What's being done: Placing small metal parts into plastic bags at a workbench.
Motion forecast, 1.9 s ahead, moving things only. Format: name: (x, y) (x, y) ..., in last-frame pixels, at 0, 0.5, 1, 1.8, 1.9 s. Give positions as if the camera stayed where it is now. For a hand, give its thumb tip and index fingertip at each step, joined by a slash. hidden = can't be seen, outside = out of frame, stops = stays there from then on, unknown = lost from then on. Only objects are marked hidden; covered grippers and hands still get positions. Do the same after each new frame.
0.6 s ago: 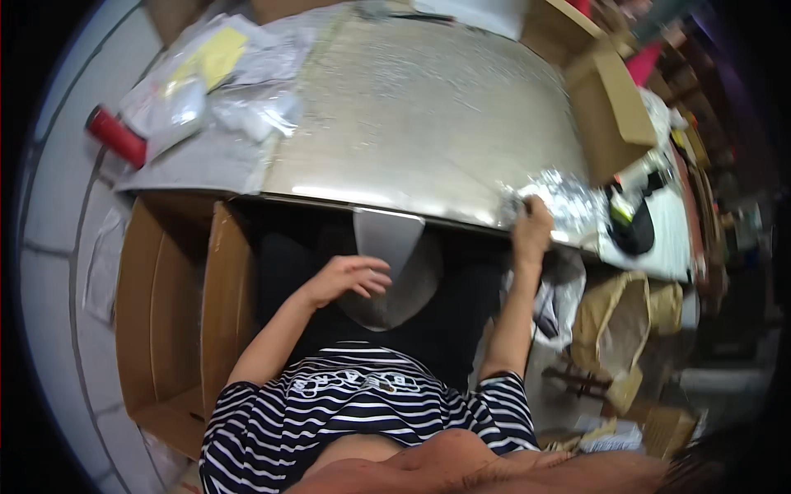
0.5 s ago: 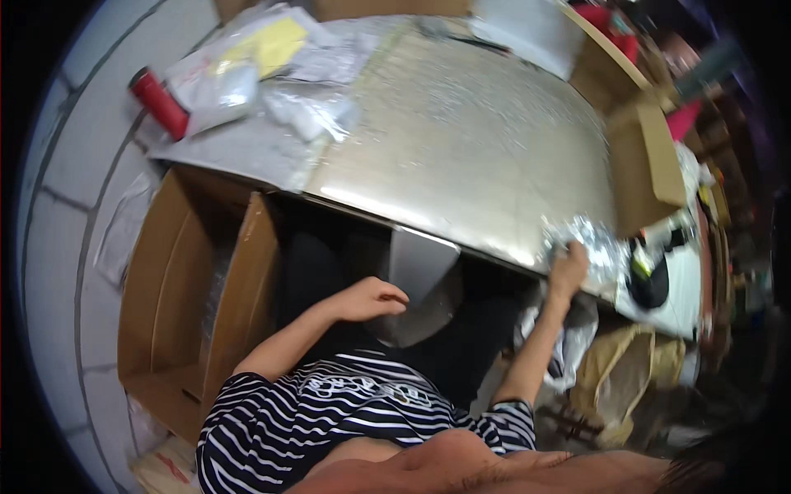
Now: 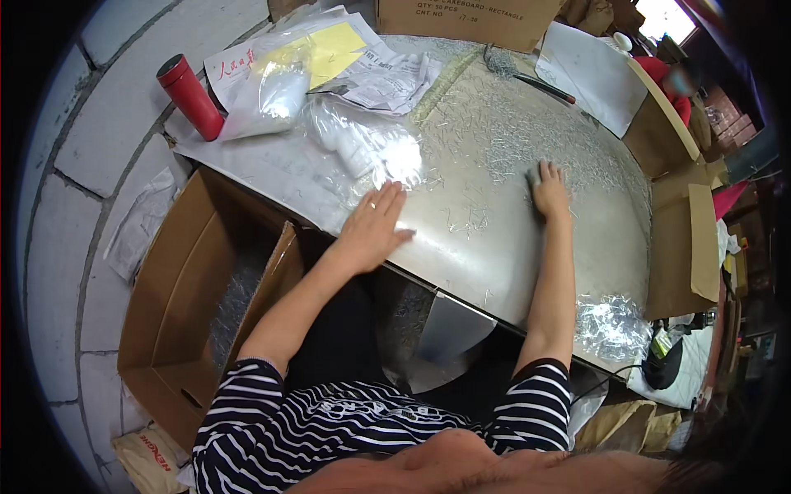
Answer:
small clear plastic bag: (368, 188) (392, 248) (413, 380) (398, 380) (398, 380)
bunch of small metal pins: (531, 180) (503, 256) (506, 265) stops
left hand: (408, 231)/(402, 189) (401, 255)/(400, 256) (425, 351)/(426, 352) (409, 355)/(414, 351) (409, 356)/(414, 352)
right hand: (536, 169)/(548, 154) (515, 263)/(517, 239) (427, 372)/(428, 367) (427, 367)/(428, 350) (425, 368)/(425, 351)

